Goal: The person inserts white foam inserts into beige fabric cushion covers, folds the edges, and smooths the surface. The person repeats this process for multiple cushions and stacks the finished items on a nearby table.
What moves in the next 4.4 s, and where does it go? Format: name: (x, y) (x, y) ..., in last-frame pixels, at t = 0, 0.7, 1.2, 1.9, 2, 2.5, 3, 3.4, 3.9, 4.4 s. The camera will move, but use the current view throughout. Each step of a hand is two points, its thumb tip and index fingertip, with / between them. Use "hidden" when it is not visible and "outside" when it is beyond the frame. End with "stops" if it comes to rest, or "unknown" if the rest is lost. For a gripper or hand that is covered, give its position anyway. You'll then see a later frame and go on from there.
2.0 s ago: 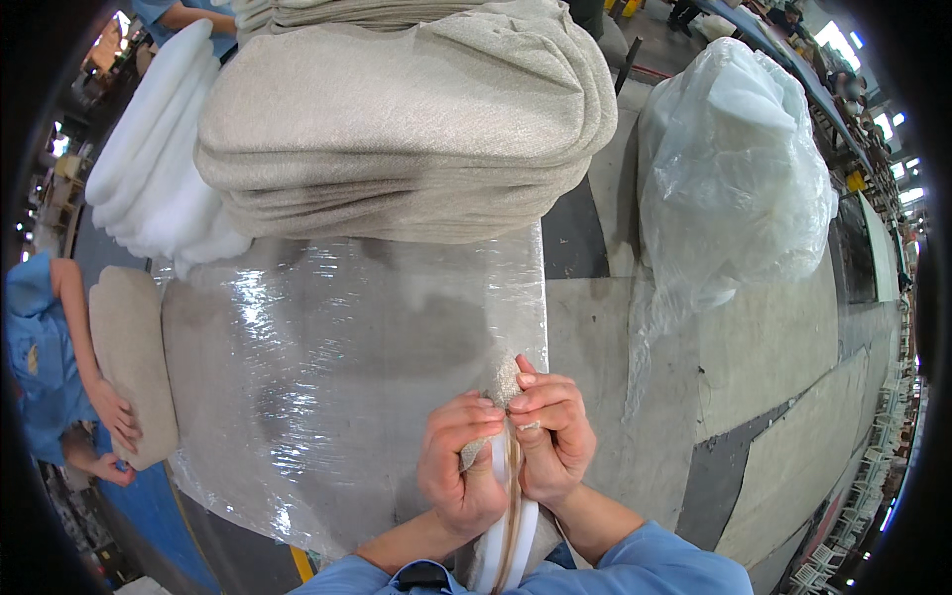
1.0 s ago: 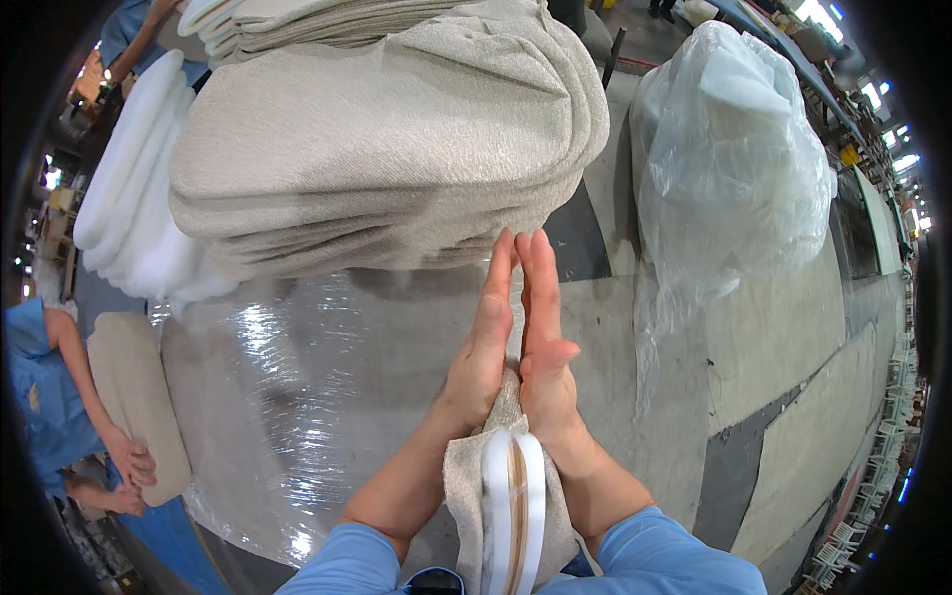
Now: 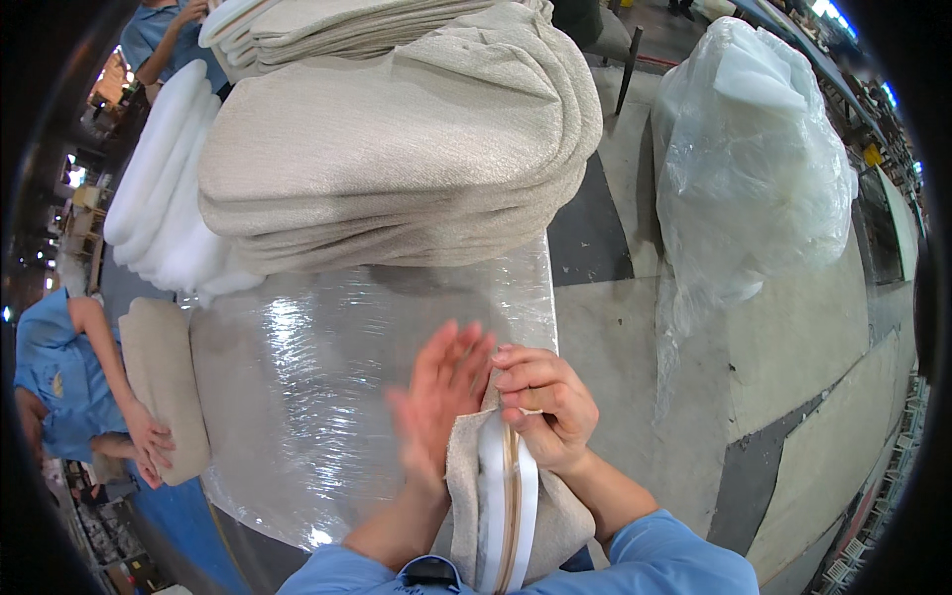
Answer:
beige cushion cover with white foam insert: (509, 491) (510, 469) (498, 481) (510, 467) (511, 469) (514, 480) (522, 465) (530, 463) (535, 484) (558, 505)
left hand: (409, 383)/(453, 320) (491, 465)/(502, 446) (482, 451)/(486, 422) (509, 456)/(513, 440) (508, 459)/(510, 443) (505, 471)/(513, 458) (476, 311)/(531, 327) (562, 336)/(573, 398) (586, 377)/(576, 414) (608, 400)/(587, 409)
right hand: (490, 418)/(505, 404) (502, 451)/(515, 435) (492, 429)/(494, 393) (511, 444)/(525, 435) (509, 447)/(520, 439) (515, 449)/(534, 451) (539, 455)/(553, 452) (538, 468)/(561, 466) (551, 477)/(576, 474) (560, 474)/(576, 478)

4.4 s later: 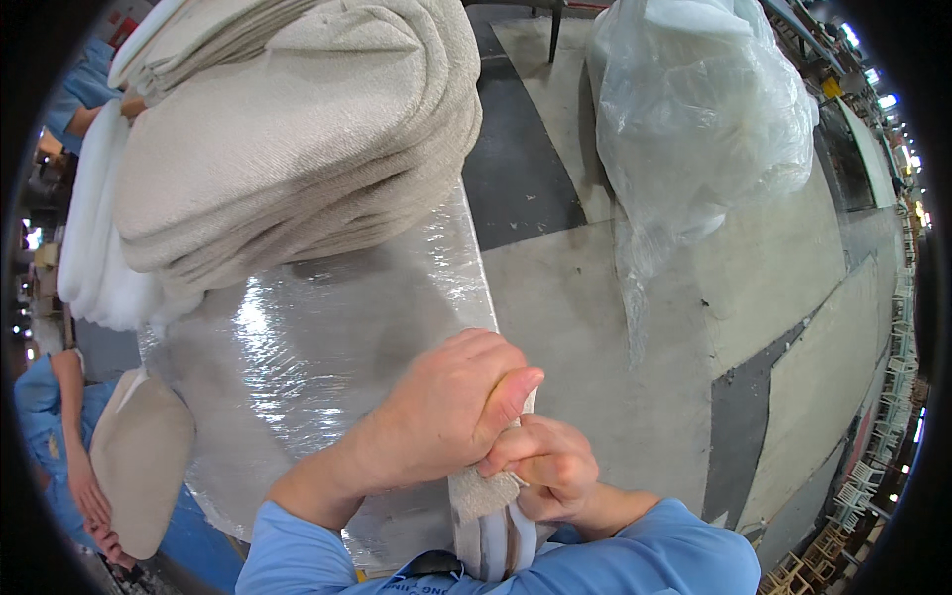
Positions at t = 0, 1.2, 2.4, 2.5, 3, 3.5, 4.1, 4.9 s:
beige cushion cover with white foam insert: (492, 498) (456, 476) (446, 471) (445, 467) (442, 468) (455, 491) (474, 490) (450, 517)
left hand: (531, 379)/(515, 388) (451, 288)/(452, 227) (426, 420)/(421, 395) (424, 419)/(419, 398) (433, 447)/(426, 433) (460, 437)/(453, 421) (434, 301)/(474, 317) (422, 584)/(409, 562)
right hand: (497, 462)/(510, 468) (508, 350)/(473, 212) (431, 422)/(434, 400) (425, 419)/(436, 406) (432, 445)/(445, 439) (424, 341)/(410, 351) (534, 429)/(528, 347) (541, 327)/(479, 348)

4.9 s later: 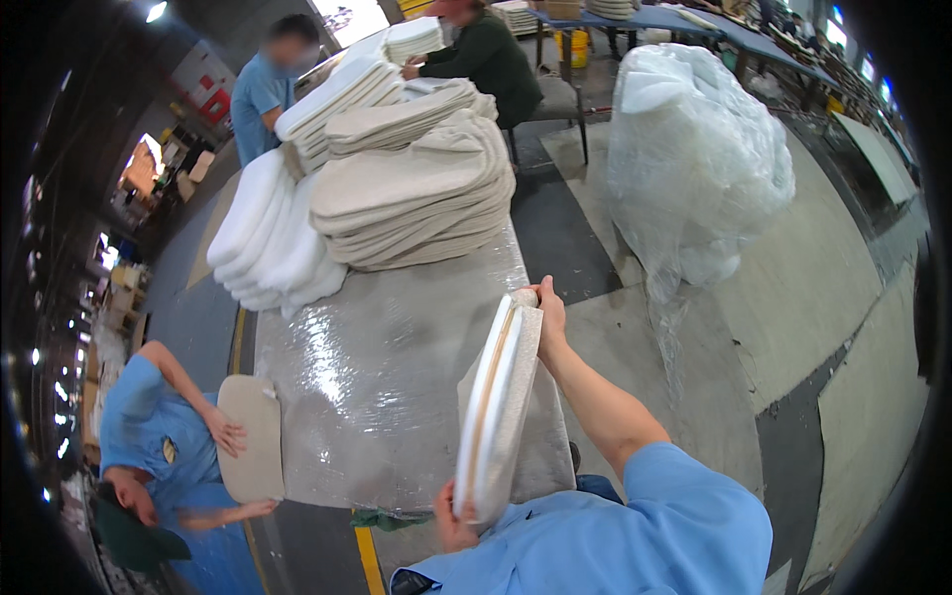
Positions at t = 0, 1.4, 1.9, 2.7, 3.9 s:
beige cushion cover with white foam insert: (495, 412) (513, 381) (515, 348) (502, 338) (497, 336)
left hand: (460, 495)/(454, 480) (509, 297)/(515, 289) (517, 301)/(517, 299) (505, 300)/(504, 297) (500, 311)/(499, 310)
right hand: (551, 274)/(520, 290) (514, 302)/(514, 313) (538, 275)/(509, 286) (513, 313)/(522, 294) (493, 327)/(505, 323)

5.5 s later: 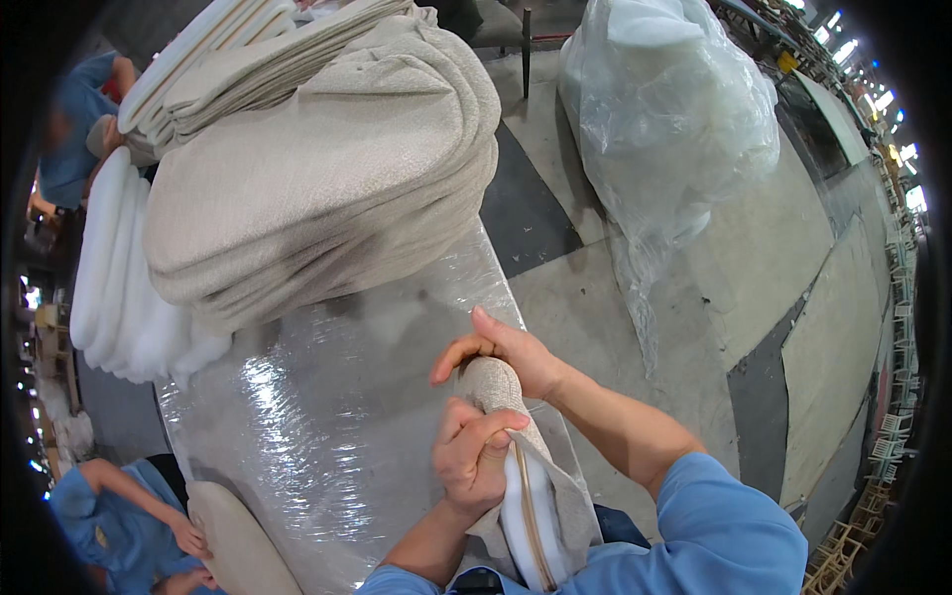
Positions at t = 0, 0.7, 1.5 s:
beige cushion cover with white foam insert: (518, 479) (500, 475) (502, 497)
left hand: (512, 432)/(521, 420) (487, 447)/(501, 435) (456, 416)/(457, 386)
right hand: (477, 309)/(442, 383) (456, 333)/(433, 380) (491, 444)/(487, 374)

